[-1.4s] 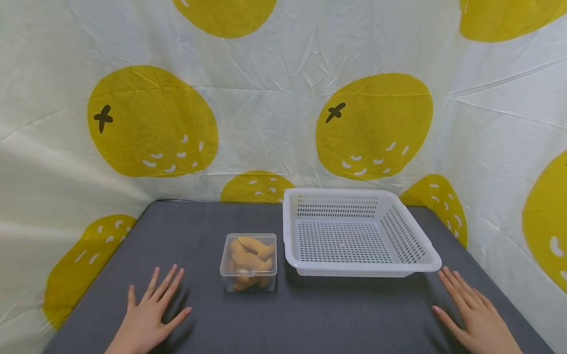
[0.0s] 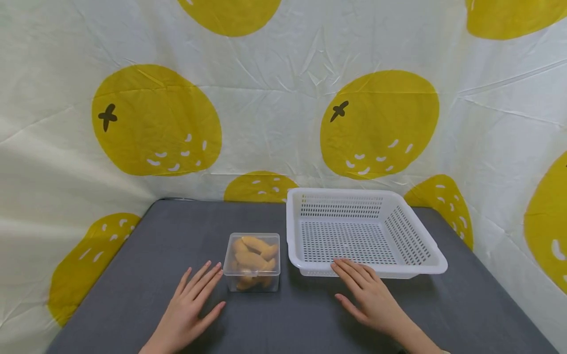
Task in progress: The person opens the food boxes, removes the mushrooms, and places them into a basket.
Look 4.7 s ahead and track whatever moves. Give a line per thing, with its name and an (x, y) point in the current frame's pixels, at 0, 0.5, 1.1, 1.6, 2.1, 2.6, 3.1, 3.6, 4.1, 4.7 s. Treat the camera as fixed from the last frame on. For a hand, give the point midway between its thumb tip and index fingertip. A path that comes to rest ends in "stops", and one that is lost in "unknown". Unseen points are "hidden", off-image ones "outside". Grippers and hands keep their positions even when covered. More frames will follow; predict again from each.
left hand: (228, 289) (238, 277) (244, 271) (246, 270) stops
right hand: (340, 282) (300, 278) (270, 271) (260, 270) (258, 270) (257, 268) (255, 267) (256, 265) stops

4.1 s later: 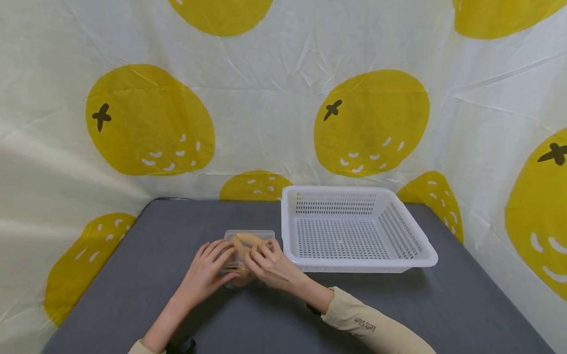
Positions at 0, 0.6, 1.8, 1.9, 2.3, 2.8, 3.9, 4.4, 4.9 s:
left hand: (242, 264) (241, 264) (236, 236) (236, 234) (236, 227) (237, 221) stops
right hand: (253, 258) (253, 259) (266, 250) (266, 251) (259, 253) (248, 256) (246, 253) (245, 252) (251, 253)

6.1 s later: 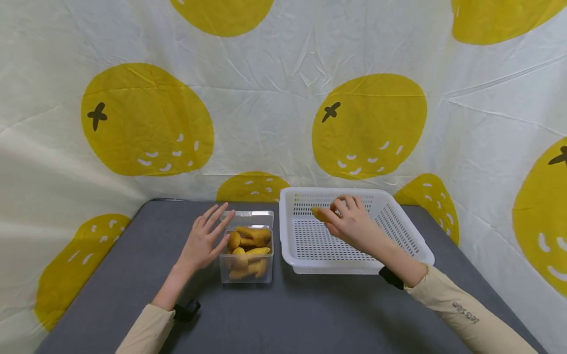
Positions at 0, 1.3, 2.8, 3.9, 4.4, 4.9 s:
stubby yellow-brown mushroom: (326, 214) (303, 243) stops
right hand: (330, 219) (330, 195) (308, 225) (256, 249) stops

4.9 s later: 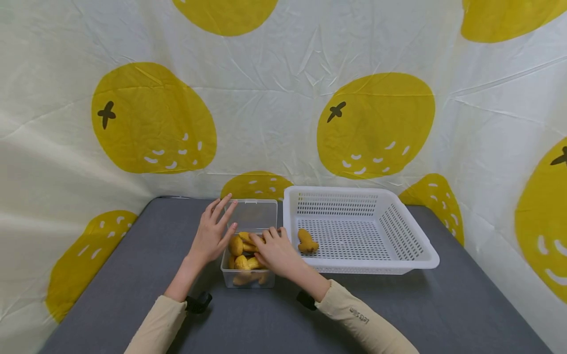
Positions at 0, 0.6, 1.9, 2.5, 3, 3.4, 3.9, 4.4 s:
tapered yellow mushroom: (253, 240) (254, 241) (301, 223) (336, 197) (336, 183) (333, 217) stops
right hand: (258, 247) (258, 247) (309, 231) (343, 204) (340, 189) (335, 189) (334, 191) (332, 202)

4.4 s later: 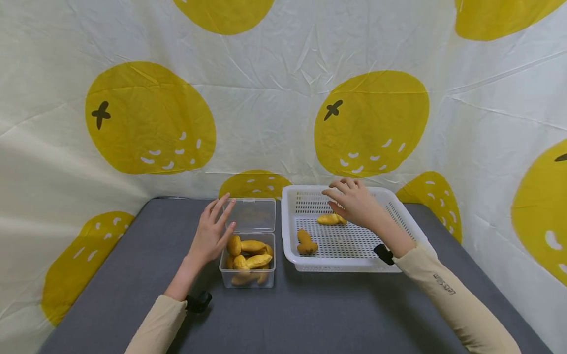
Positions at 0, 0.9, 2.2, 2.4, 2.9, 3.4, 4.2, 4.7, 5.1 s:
large-capped yellow mushroom: (245, 246) (245, 246) (240, 245) (240, 245) (240, 246) (243, 247) (261, 241) (293, 227) (321, 206)
right hand: (331, 201) (277, 244) (250, 251) (250, 251) (250, 250) (254, 245) (270, 243) (303, 229) (332, 212)

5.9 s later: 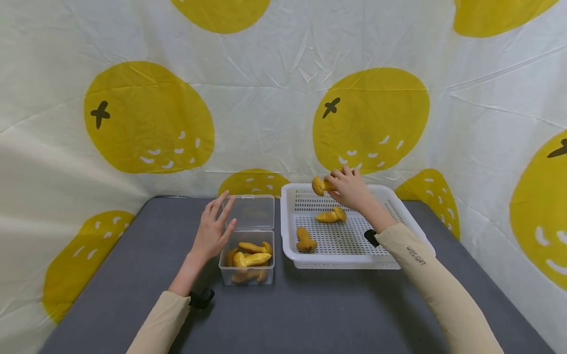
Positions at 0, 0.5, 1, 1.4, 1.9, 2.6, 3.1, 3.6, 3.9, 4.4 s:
large-capped yellow mushroom: (324, 186) (307, 207) stops
right hand: (333, 187) (332, 188) (333, 187) (328, 202) (311, 222) (271, 246) (259, 258) (255, 262) (255, 261) (255, 256)

